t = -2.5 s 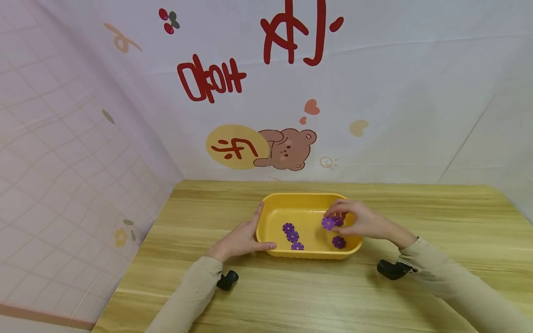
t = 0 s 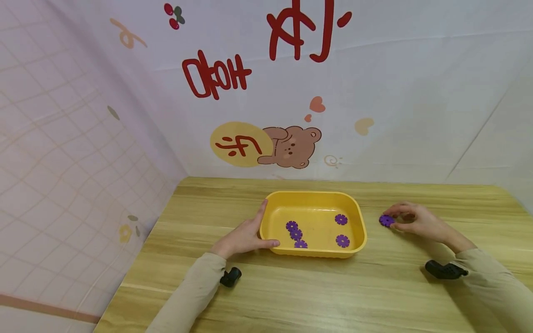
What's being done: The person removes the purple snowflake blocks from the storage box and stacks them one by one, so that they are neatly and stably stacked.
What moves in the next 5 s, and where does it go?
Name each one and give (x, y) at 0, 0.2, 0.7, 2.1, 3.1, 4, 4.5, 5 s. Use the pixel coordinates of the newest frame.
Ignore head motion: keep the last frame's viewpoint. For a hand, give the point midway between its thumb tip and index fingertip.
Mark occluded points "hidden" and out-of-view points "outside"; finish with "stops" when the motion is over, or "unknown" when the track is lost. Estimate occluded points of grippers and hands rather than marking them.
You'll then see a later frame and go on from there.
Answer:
right hand: (392, 222) (391, 222) (390, 222) (367, 206) (329, 222) (303, 248) (304, 243) (301, 244)

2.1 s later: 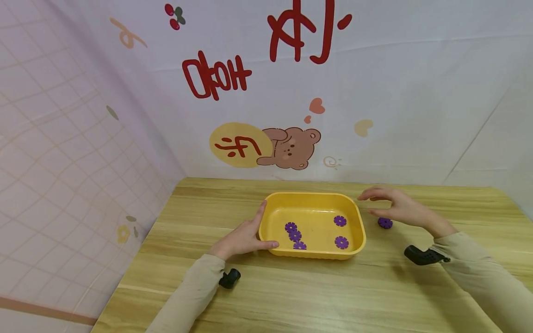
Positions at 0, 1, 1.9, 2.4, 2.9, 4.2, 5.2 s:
purple snowflake block: (300, 246) (300, 246) (300, 246) (300, 240) (299, 240) (303, 236) (341, 223)
right hand: (366, 207) (328, 223) (302, 249) (303, 245) (301, 245) (303, 239) (342, 225)

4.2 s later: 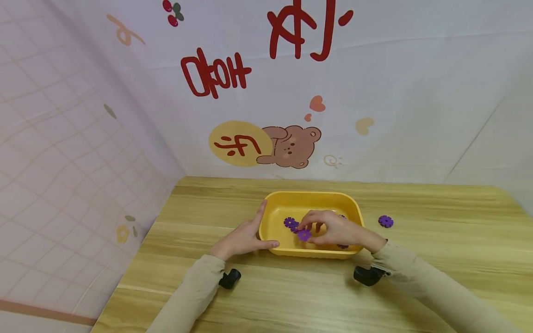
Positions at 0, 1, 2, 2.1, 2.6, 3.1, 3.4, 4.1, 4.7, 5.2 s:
purple snowflake block: (304, 235) (342, 222) (380, 215) (383, 215) (387, 218) stops
right hand: (304, 238) (343, 224) (380, 217) (383, 218) (389, 220) (389, 222) (389, 222) (388, 222) (381, 211) (361, 206)

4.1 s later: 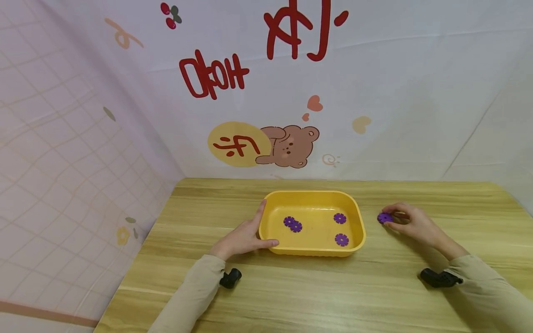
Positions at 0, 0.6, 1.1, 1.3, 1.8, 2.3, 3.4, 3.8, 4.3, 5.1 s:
purple snowflake block: (341, 240) (341, 240) (341, 240) (341, 240) (341, 240) (341, 240) (321, 230) (312, 234) (309, 238) (308, 240)
right hand: (386, 220) (380, 208) (359, 204) (352, 206) (335, 223) (328, 233) (316, 230) (311, 235) (307, 239) (305, 246)

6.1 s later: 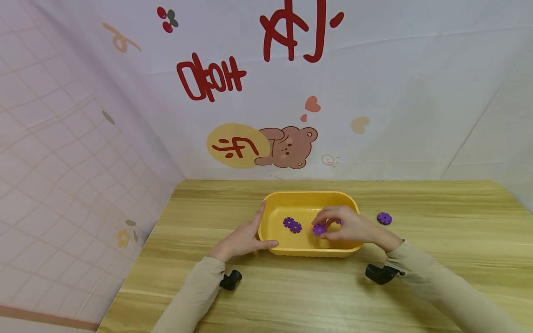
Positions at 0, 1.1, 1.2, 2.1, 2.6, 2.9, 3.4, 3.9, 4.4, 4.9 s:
purple snowflake block: (320, 229) (363, 208) (366, 207) (383, 214) (386, 216) stops
right hand: (318, 233) (364, 212) (367, 210) (385, 215) (387, 219) (386, 220) (385, 220) (385, 219) (386, 208) (375, 202)

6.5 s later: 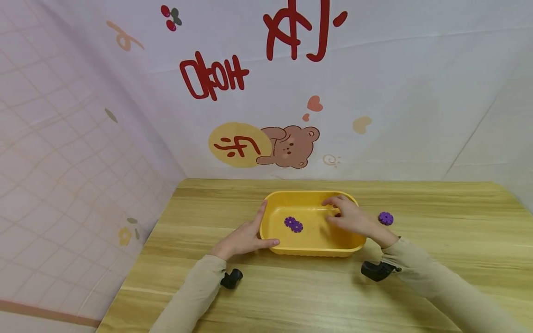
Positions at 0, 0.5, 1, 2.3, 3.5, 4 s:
purple snowflake block: (338, 216) (327, 218) (326, 219) (315, 222) (323, 208) (340, 204)
right hand: (327, 212) (322, 218) (321, 221) (315, 225) (325, 212) (342, 207)

